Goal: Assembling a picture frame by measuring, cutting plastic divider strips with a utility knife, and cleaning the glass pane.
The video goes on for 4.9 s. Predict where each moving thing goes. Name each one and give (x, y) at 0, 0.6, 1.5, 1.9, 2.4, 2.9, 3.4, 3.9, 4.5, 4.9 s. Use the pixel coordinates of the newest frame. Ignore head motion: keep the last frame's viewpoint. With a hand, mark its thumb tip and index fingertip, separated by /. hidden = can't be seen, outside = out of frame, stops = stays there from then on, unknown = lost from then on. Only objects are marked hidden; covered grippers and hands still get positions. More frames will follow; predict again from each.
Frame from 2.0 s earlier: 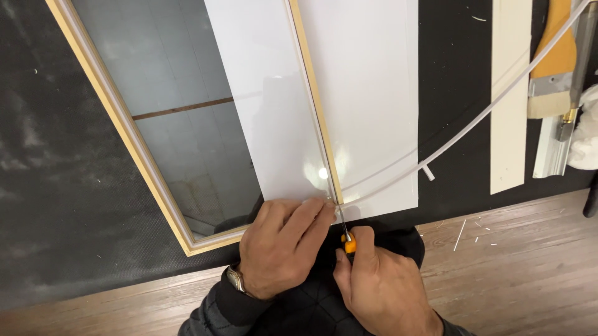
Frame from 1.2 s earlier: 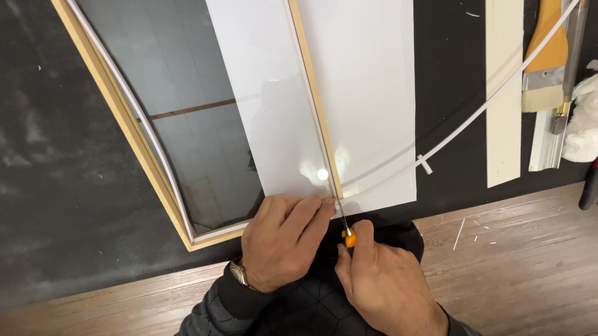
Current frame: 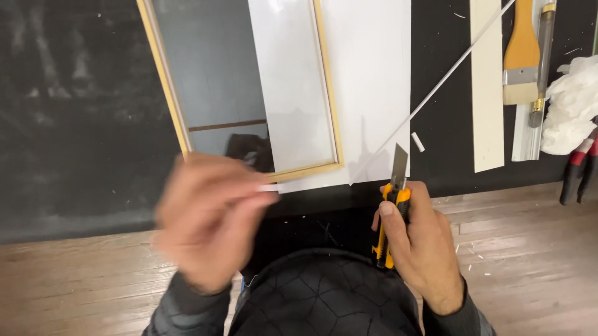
orange and black utility knife: (392, 207) (374, 255) (411, 275) (397, 270) (370, 268) (367, 266) (406, 285) (400, 280) (397, 276) (391, 266)
short white plastic strip: (263, 188) (266, 284) (326, 284) (317, 292) (300, 293) (305, 297) (320, 293) (314, 287) (314, 286) (319, 283)
left hand: (264, 188)/(255, 185) (320, 300)/(329, 272) outside/(329, 321) (344, 289)/(352, 277) (345, 287)/(344, 282) (348, 292)/(348, 286) (348, 299)/(352, 279) (354, 298)/(364, 287) stops
right hand: (384, 202)/(389, 195) (353, 261)/(353, 260) (386, 285)/(391, 291) (399, 277)/(390, 250) (370, 299)/(369, 293) (370, 296)/(372, 292) (376, 295)/(375, 284) (378, 276)/(369, 264) (376, 275)/(368, 272) (373, 267)/(373, 272)

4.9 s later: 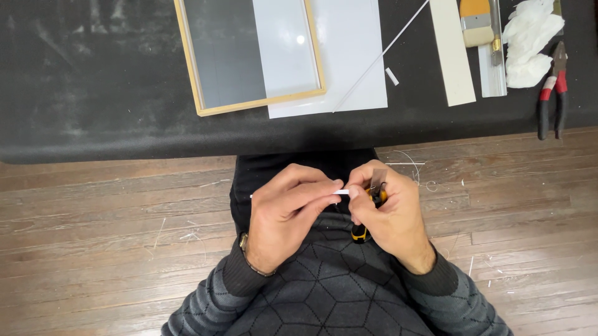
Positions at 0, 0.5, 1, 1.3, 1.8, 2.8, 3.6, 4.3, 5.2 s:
orange and black utility knife: (371, 203) (457, 220) (520, 231) (494, 107) (448, 72) stops
short white plastic strip: (304, 194) (155, 178) (163, 183) (182, 181) (271, 166) (254, 113) (255, 122) (237, 118) (241, 120)
left hand: (335, 199)/(336, 182) (106, 180)/(113, 179) (105, 198)/(111, 199) (137, 182)/(133, 189) (226, 164)/(218, 163) (206, 138)/(187, 116) (225, 136)/(209, 116) (302, 120)/(305, 102) (300, 119)/(301, 105)
right hand: (352, 190)/(351, 192) (453, 189)/(448, 191) (502, 194)/(506, 180) (470, 108)/(493, 84) (372, 138)/(372, 107) (319, 104)/(308, 91) (324, 117)/(309, 91) (321, 109)/(312, 105) (316, 113)/(311, 101)

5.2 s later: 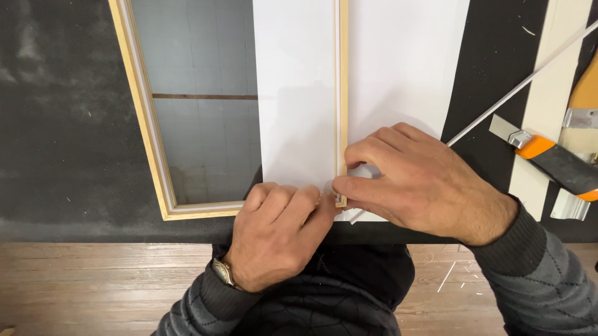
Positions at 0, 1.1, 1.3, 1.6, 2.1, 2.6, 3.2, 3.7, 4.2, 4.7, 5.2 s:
short white plastic strip: (238, 206) (240, 206) (241, 205) (239, 208) (241, 206) (242, 207) (238, 208) (237, 210) (261, 206) (263, 211) (189, 222)
left hand: (325, 212)/(330, 195) (328, 217)/(336, 191) (327, 220)/(336, 198) (325, 222)/(331, 202) (326, 218)/(328, 203) (328, 217)/(333, 197) (330, 214)/(335, 193) (329, 216)/(334, 193) (244, 230)/(224, 219) (173, 244)/(150, 218) (175, 243)/(170, 226)
right hand: (350, 205)/(345, 187) (347, 210)/(343, 190) (349, 215)/(345, 195) (346, 228)/(343, 207) (346, 223)/(345, 207) (352, 213)/(345, 188) (358, 191)/(343, 185) (356, 192)/(342, 187) (356, 232)/(352, 193) (350, 230)/(348, 192) (200, 250)/(189, 228)

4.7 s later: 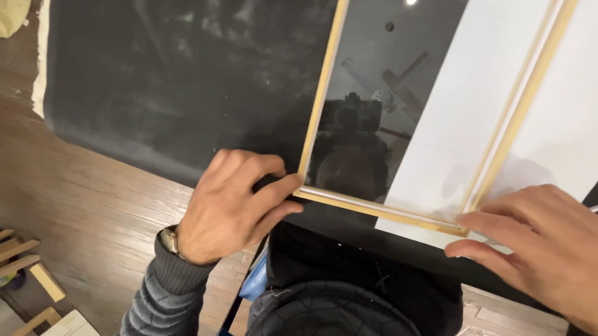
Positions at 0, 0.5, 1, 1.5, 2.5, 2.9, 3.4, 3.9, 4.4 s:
wooden picture frame with glass: (435, 61) (435, 61) (435, 61) (435, 61) (435, 61) (425, 67) (427, 85) (411, 68) (418, 74)
short white plastic strip: (381, 209) (320, 195) (326, 197) (323, 198) (373, 202) stops
left hand: (297, 209)/(297, 179) (302, 209)/(306, 192) (305, 210)/(304, 195) (295, 202)/(297, 194) (291, 214)/(306, 185) (297, 210)/(308, 172) (304, 202)/(310, 151) (319, 214)/(315, 189) (450, 238)/(449, 215)
right hand: (451, 254)/(464, 220) (323, 223)/(324, 200) (330, 218)/(339, 203) (327, 216)/(338, 203) (427, 231)/(449, 194) (444, 254)/(464, 210) (448, 248)/(471, 207) (440, 246)/(480, 210) (435, 243)/(475, 214)

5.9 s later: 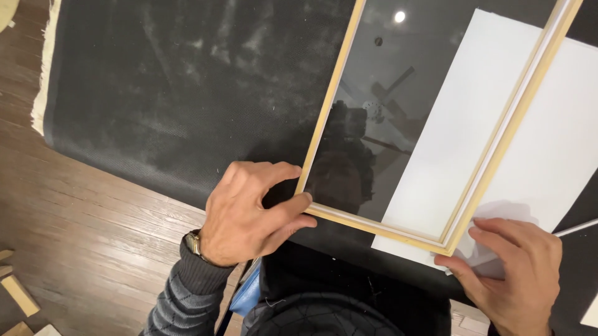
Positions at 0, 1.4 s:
wooden picture frame with glass: (435, 93) (335, 92)
left hand: (315, 226)/(304, 199) (228, 179)/(224, 137)
right hand: (438, 261)/(477, 235) (382, 251)/(413, 203)

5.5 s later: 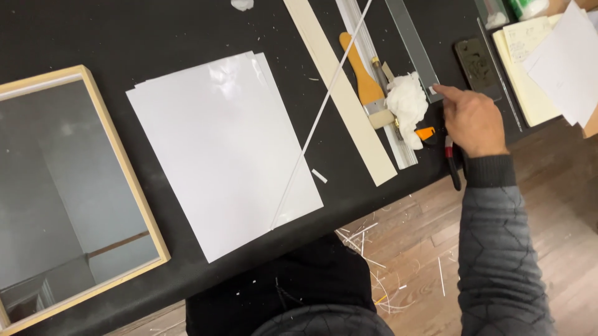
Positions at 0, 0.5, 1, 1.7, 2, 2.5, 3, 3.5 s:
wide brush with orange handle: (365, 82) (365, 82) (375, 65) (314, 81) (279, 89) (179, 230) (98, 263) outside
right hand: (447, 102)/(438, 90) (445, 85)/(439, 75) (369, 74)/(387, 71) unknown

